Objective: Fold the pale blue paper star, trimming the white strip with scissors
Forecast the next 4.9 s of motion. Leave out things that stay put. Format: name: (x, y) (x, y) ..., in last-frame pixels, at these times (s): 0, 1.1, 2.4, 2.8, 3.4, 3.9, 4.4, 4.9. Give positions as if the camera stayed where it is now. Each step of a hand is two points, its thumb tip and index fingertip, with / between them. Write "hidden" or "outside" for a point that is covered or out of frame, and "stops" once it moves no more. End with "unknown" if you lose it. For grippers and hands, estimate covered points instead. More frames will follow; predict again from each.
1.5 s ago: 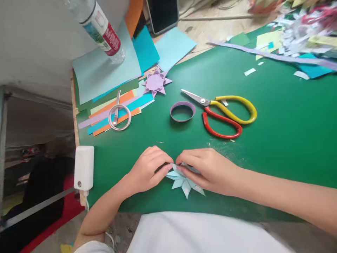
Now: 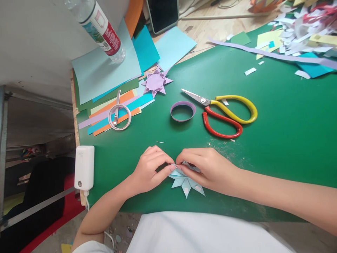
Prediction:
pale blue paper star: (186, 179) (173, 160) (173, 160) (173, 160) (173, 160) (173, 160) (173, 160) (181, 170)
scissors with red and yellow handles: (217, 110) (213, 107) (201, 142) (191, 149) (190, 153) (210, 113) (218, 107) (221, 112)
thin roll of white tape: (120, 117) (120, 117) (146, 137) (152, 138) (154, 140) (116, 123) (118, 121) (118, 121)
left hand: (174, 164)/(173, 167) (131, 130)/(128, 122) (152, 155)/(150, 138) (157, 161)/(161, 156) (157, 163)/(164, 167) (130, 137)/(135, 133) (143, 140)/(145, 135) (164, 162)/(168, 155)
right hand: (180, 163)/(181, 168) (213, 113)/(218, 100) (192, 147)/(205, 131) (189, 146)/(197, 138) (190, 146)/(208, 153) (210, 113)/(226, 107) (214, 111)/(233, 109) (207, 128)/(212, 121)

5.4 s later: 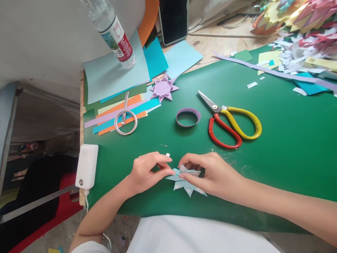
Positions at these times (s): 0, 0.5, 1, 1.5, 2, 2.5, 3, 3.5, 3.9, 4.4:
pale blue paper star: (186, 180) (186, 174) stops
left hand: (174, 171)/(170, 163) (163, 159)/(168, 164) (168, 164)/(178, 169) (169, 163)/(171, 167) (171, 170)/(175, 175) (174, 168)/(175, 170) (174, 167)/(176, 168) (171, 164)/(173, 167) stops
right hand: (181, 173)/(182, 172) (182, 167)/(185, 169) (182, 166)/(185, 167) (182, 165)/(185, 167) (182, 165)/(185, 165) (183, 165)/(185, 165) (182, 165)/(183, 166) (182, 165)/(183, 166) (183, 165)/(181, 164) (182, 166)/(181, 164)

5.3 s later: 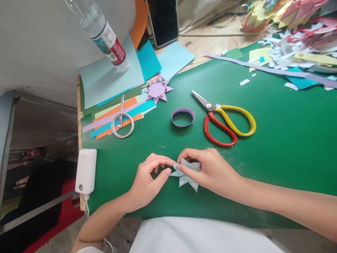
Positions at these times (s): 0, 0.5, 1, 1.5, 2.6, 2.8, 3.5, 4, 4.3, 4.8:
pale blue paper star: (187, 174) (187, 172) (187, 171) (186, 181) (186, 175) (186, 175) (185, 177) (185, 178) stops
left hand: (168, 168)/(175, 166) (166, 167)/(175, 163) (162, 161)/(164, 152) (176, 171)/(173, 177) (173, 169)/(170, 173) (170, 166)/(171, 172) stops
right hand: (179, 163)/(181, 167) (182, 162)/(183, 167) (181, 162)/(183, 166) (177, 173)/(178, 177) (178, 168)/(179, 169) (178, 167)/(179, 169) (179, 168)/(180, 170) stops

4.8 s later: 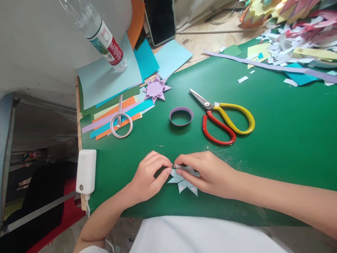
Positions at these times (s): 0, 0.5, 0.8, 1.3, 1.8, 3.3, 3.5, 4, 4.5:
pale blue paper star: (185, 179) (185, 179) (185, 179) (185, 179) (186, 179) (184, 159) (186, 160) (188, 158) (190, 156)
left hand: (170, 168)/(172, 171) (170, 167)/(172, 171) (170, 167)/(172, 171) (170, 167)/(173, 171) (173, 171)/(172, 172) (148, 143)/(147, 134) (140, 138)/(141, 133) (143, 138)/(141, 127) (140, 137)/(137, 126)
right hand: (177, 169)/(178, 171) (178, 169)/(178, 171) (178, 168)/(178, 171) (178, 169)/(179, 172) (179, 168)/(178, 171) (190, 146)/(195, 151) (190, 142)/(204, 149) (193, 136)/(208, 144) (196, 134)/(210, 144)

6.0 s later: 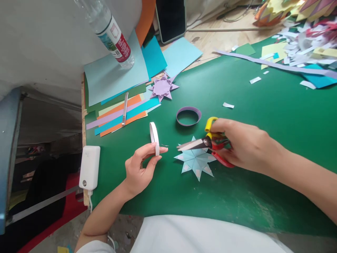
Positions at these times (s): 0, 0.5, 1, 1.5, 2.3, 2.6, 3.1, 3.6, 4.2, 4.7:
scissors with red and yellow handles: (212, 143) (209, 144) (201, 149) (197, 154) (197, 154) (198, 153) (199, 152) (211, 133) (223, 111) (224, 113)
thin roll of white tape: (154, 138) (154, 140) (159, 142) (159, 142) (159, 141) (158, 141) (157, 141) (150, 137) (132, 125) (133, 126)
left hand: (159, 156)/(157, 144) (160, 158)/(160, 150) (163, 162)/(169, 161) (163, 161)/(167, 162) (164, 162)/(168, 160) (163, 161)/(169, 160) (162, 160)/(170, 157) (159, 155)/(164, 155) (139, 138)/(148, 132) (147, 143)/(156, 139)
right hand: (218, 138)/(208, 135) (200, 148)/(210, 134) (201, 144)/(202, 139) (203, 144)/(211, 154) (202, 145)/(213, 153) (206, 143)/(212, 152) (213, 143)/(206, 151) (212, 128)/(214, 132) (221, 117)/(237, 112) (203, 135)/(210, 127)

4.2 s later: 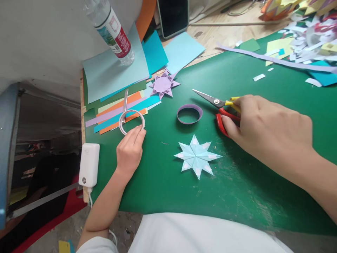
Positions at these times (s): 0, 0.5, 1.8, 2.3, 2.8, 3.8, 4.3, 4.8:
pale blue paper star: (196, 156) (196, 156) (188, 164) (190, 165) (187, 167) (187, 165) (187, 166) (184, 171)
left hand: (139, 136)/(148, 130) (147, 141)/(155, 137) (173, 165)/(170, 156) (171, 161)/(174, 164) (171, 159)/(177, 159) (168, 161)/(177, 159) (170, 162)/(175, 159) (174, 163)/(171, 163)
right hand: (222, 115)/(238, 110) (204, 133)/(211, 125) (180, 161)/(186, 167) (179, 160)/(186, 166) (178, 161)/(180, 167) (180, 161)/(179, 165) (179, 162)/(180, 167) (178, 166)/(178, 171)

